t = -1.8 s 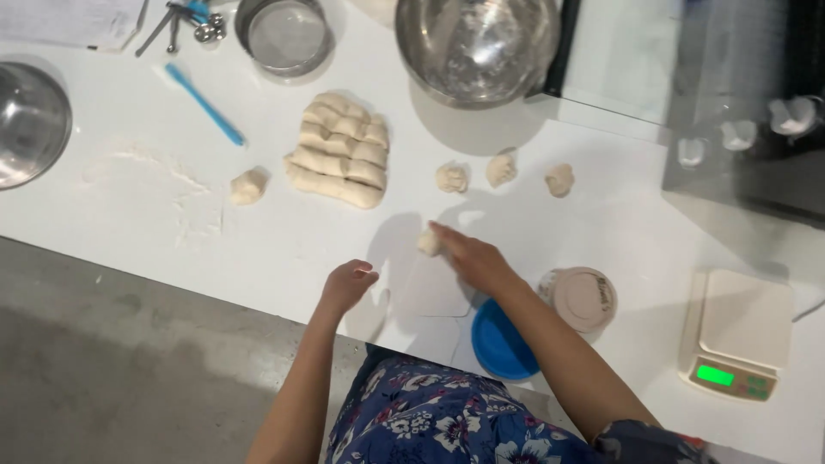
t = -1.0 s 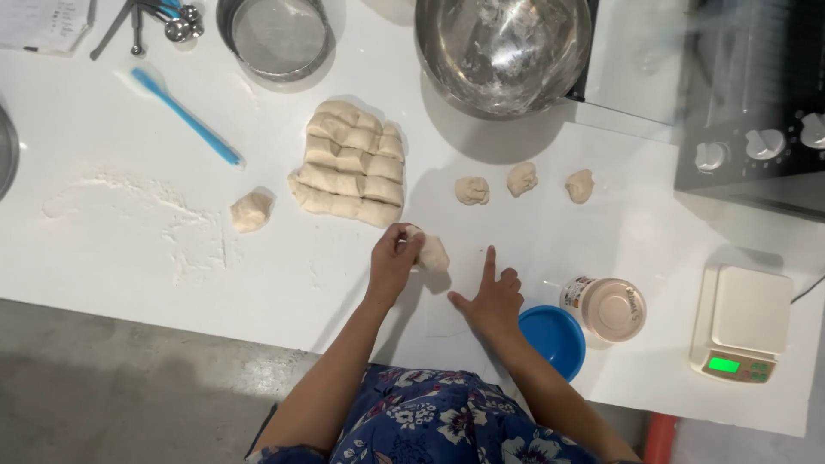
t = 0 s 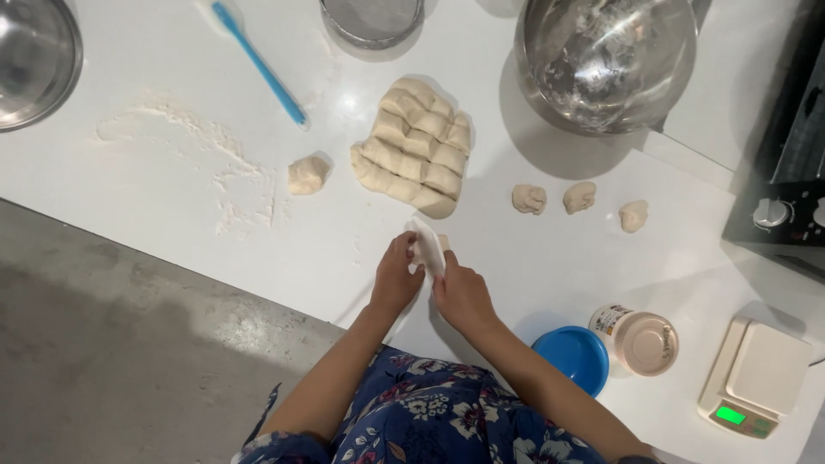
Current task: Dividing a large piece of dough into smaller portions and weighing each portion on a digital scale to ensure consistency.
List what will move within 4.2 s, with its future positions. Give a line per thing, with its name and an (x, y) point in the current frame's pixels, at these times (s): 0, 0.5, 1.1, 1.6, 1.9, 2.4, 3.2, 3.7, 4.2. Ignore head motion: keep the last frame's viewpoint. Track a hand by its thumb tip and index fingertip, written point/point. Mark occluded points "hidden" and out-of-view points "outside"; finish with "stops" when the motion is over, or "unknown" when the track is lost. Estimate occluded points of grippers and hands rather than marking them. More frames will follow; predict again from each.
dough portion: (440, 245) (446, 242) (446, 242) (481, 255) (657, 297) (806, 352) outside outside (792, 338)
white plastic dough scraper: (429, 247) (438, 262) (480, 253) stops
small dough scrap: hidden hidden (361, 207) (385, 206) (402, 206) (420, 215) (420, 234) (428, 235) hidden
left hand: (423, 268)/(414, 235) (414, 251)/(412, 235) (351, 223)/(350, 208) (342, 198)/(338, 183) (393, 211)/(396, 194) (412, 230)/(409, 200) (416, 219)/(409, 201) (417, 232)/(416, 219) (438, 243)/(442, 224)
right hand: (436, 277)/(445, 257) (450, 287)/(456, 266) (475, 263)/(479, 236) (491, 256)/(486, 246) (674, 310)/(654, 289) (788, 351)/(797, 344) outside (819, 378)/(822, 365) (736, 321)/(756, 314)

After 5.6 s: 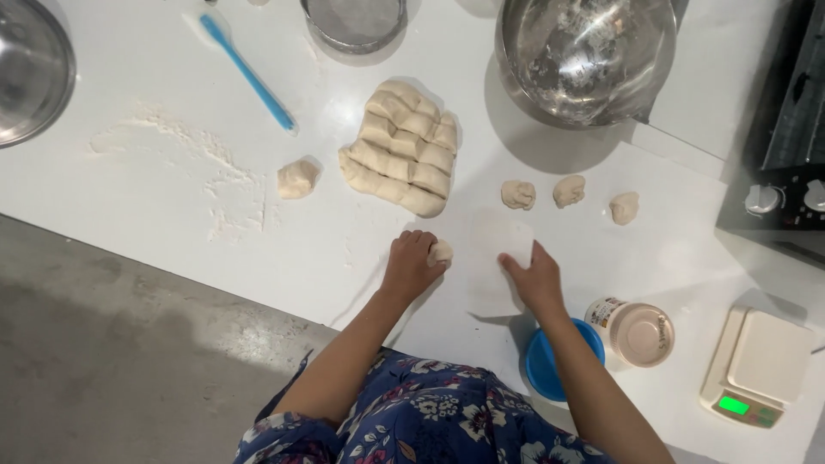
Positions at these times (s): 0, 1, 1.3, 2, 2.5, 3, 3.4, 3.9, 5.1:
dough portion: (441, 251) (411, 273) (408, 279) (413, 264) (421, 264) (438, 259) (442, 271) (522, 283) (592, 216)
white plastic dough scraper: (500, 262) (434, 269) (415, 268) (500, 246) hidden hidden hidden hidden (541, 260)
small dough scrap: hidden hidden hidden (336, 257) (336, 247) (352, 243) stops
left hand: (442, 268)/(435, 247) (403, 272)/(405, 284) (405, 289)/(398, 270) (348, 259)/(337, 242) (334, 244)/(320, 239) (315, 237)/(310, 227) (433, 267)/(436, 256) (529, 279)/(527, 260) (540, 273)/(529, 266)
right hand: (501, 255)/(513, 245) (449, 280)/(458, 281) (428, 284)/(433, 280) (505, 239)/(519, 225) (427, 288)/(430, 245) (447, 258)/(447, 248) (438, 311)/(433, 252) (568, 286)/(551, 279) outside/(800, 364)

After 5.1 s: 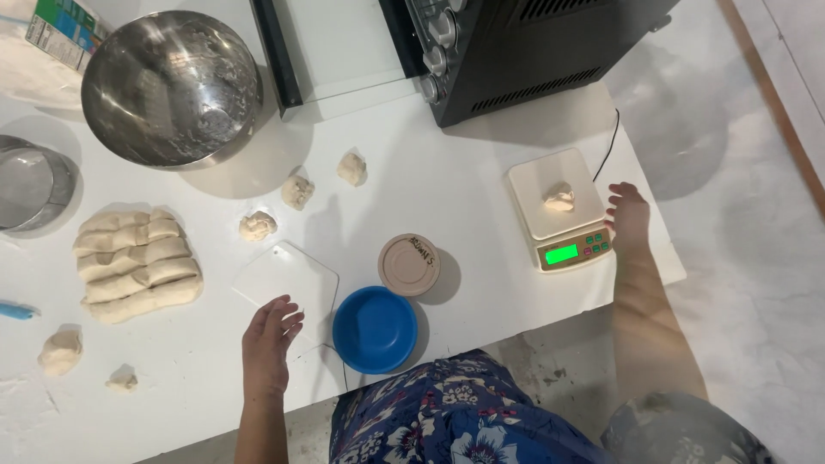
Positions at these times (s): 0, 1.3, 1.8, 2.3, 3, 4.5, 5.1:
white plastic dough scraper: (286, 290) hidden hidden (375, 272) (114, 362) (222, 362) (222, 362)
dough portion: (61, 352) (61, 352) (109, 344) (125, 375) (105, 390) (115, 382) (217, 343)
left hand: (281, 306)/(289, 299) (162, 402)/(168, 397) (147, 345)/(111, 326) (151, 376)/(108, 360) (141, 384)/(112, 376) (153, 374)/(114, 346) outside
right hand: (624, 185)/(609, 187) (376, 213)/(378, 194) (294, 291)/(298, 278) (369, 284)/(385, 230) (142, 359)/(149, 324) (191, 326)/(202, 301) (232, 304)/(225, 324)

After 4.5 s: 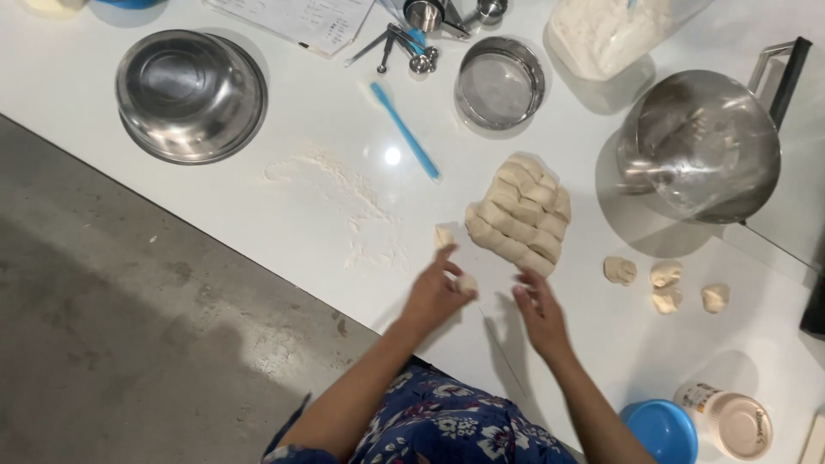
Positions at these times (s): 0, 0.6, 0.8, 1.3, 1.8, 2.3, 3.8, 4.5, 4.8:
dough portion: (465, 285) (521, 315) (549, 322) (568, 322) (674, 382) (771, 460) (768, 451) (697, 382) outside
left hand: (475, 298)/(455, 245) (312, 159)/(295, 134) (341, 177)/(335, 149) (383, 249)/(366, 207) (411, 201)/(410, 204) (607, 299)/(608, 298) (612, 367)/(627, 344) (592, 352)/(604, 338) (580, 337)/(584, 322)
right hand: (518, 287)/(522, 270) (539, 292)/(515, 299) (573, 312)/(550, 314) (586, 307)/(563, 306) (678, 369)/(654, 361) (743, 431)/(716, 420) (686, 426)/(688, 401) (623, 365)/(625, 351) (810, 442)/outside

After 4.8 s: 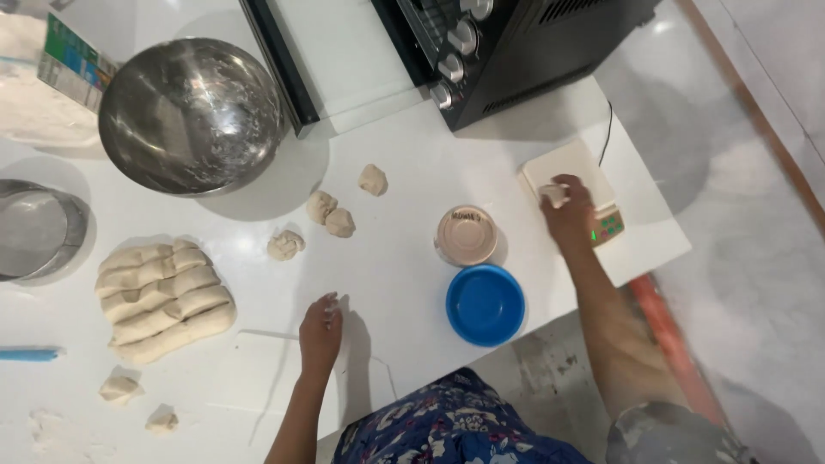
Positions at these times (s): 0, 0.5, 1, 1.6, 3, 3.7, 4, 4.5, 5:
dough portion: (553, 195) (594, 187) stops
small dough scrap: (161, 420) (161, 420) (161, 420) (200, 386) (433, 302) hidden hidden hidden hidden
left hand: (338, 311)/(335, 296) (320, 312)/(315, 302) (229, 365)/(196, 369) (181, 402)/(166, 394) (436, 307)/(418, 292) (449, 297)/(440, 285) (429, 295)/(421, 286) (430, 299)/(420, 291) (393, 308)/(385, 301)
right hand: (542, 201)/(556, 179) (624, 216)/(639, 194) (601, 225)/(589, 207) (486, 297)/(472, 289) (433, 308)/(420, 293) (599, 197)/(599, 163) (661, 199)/(668, 170) (617, 195)/(617, 169) (594, 191)/(602, 164)

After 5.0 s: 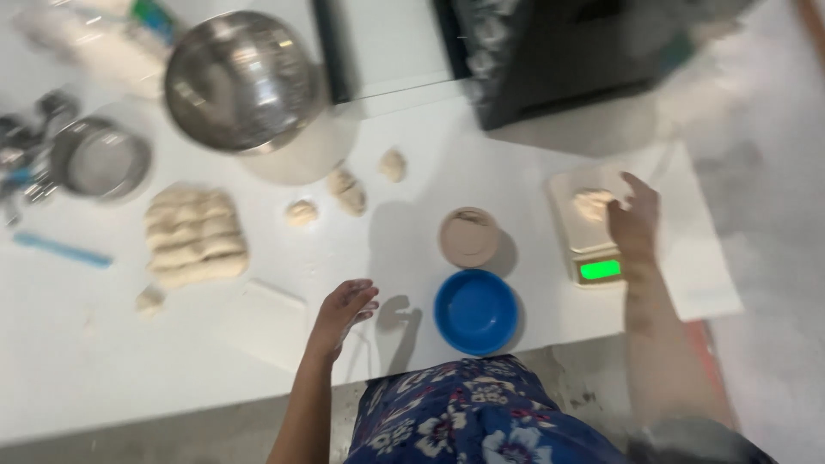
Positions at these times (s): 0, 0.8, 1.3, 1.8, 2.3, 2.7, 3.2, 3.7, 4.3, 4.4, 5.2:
small dough scrap: hidden (655, 182) (501, 262) (483, 303) (401, 279) (388, 285) (375, 281) (375, 282) (370, 282) (372, 286) (465, 299)
left hand: (370, 291)/(369, 284) (331, 295)/(333, 288) (466, 276)/(467, 260) (483, 302)/(479, 300) (397, 285)/(404, 276) (381, 283)/(388, 280) (368, 279)/(376, 276) (367, 279)/(374, 275) (363, 286)/(367, 276) (366, 289)/(365, 278) (455, 302)/(459, 297)
right hand: (613, 201)/(624, 173) (655, 177)/(666, 177) (502, 277)/(501, 248) (492, 304)/(490, 301) (575, 207)/(572, 193) (594, 202)/(590, 191) (594, 201)/(599, 197) (602, 189)/(624, 175) (702, 175)/(701, 166) (691, 178)/(690, 170) (483, 280)/(477, 272)

